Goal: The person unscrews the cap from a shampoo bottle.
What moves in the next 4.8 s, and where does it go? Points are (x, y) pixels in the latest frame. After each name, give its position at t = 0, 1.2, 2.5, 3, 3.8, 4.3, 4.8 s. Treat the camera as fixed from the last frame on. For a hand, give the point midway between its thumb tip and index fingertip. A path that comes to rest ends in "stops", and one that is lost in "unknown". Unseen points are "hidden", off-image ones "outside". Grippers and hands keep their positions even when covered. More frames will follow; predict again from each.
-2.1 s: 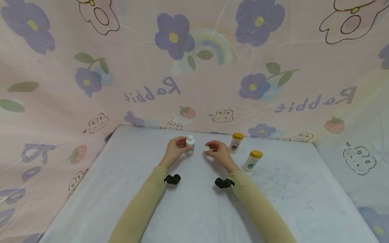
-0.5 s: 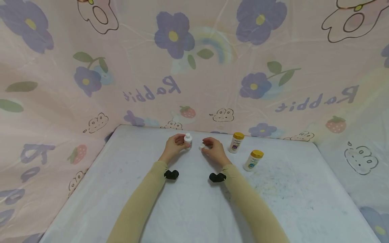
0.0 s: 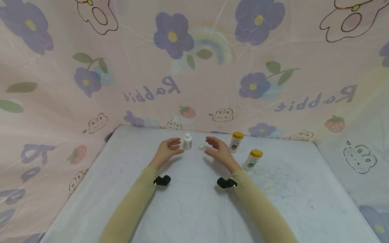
white shampoo bottle with green label: (252, 161) (252, 161) (252, 161) (252, 161) (252, 162) (250, 161) (242, 159)
yellow shampoo bottle cap: (257, 153) (257, 153) (257, 153) (257, 153) (257, 153) (254, 152) (245, 151)
left hand: (183, 146) (211, 159) (245, 159) (250, 159) (253, 159) (251, 158) (242, 157)
right hand: (207, 145) (239, 154) (263, 152) (261, 153) (258, 153) (255, 152) (247, 152)

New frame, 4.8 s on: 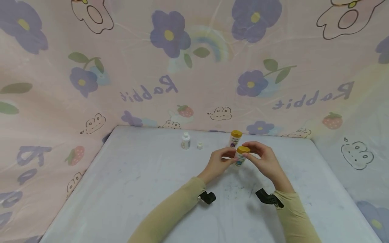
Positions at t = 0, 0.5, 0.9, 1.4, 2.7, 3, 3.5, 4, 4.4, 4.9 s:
white shampoo bottle with green label: (240, 158) (227, 159) (220, 160) stops
yellow shampoo bottle cap: (244, 149) (230, 151) (223, 152) stops
left hand: (240, 156) (229, 159) (223, 161) (223, 161) (225, 163) (226, 164) (223, 164) stops
right hand: (245, 150) (232, 152) (224, 153) stops

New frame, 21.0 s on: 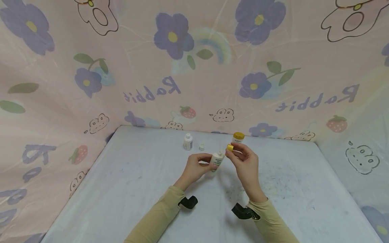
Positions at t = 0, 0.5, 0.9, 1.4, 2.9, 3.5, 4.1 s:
white shampoo bottle with green label: (216, 161) (212, 160) (208, 158) (198, 156) (186, 151) stops
yellow shampoo bottle cap: (230, 148) (229, 150) (229, 151) (223, 155) (206, 158) (201, 158) (201, 158)
left hand: (218, 163) (215, 162) (210, 160) (200, 157) (187, 151) stops
right hand: (231, 148) (229, 150) (229, 149) (223, 156) (206, 159) stops

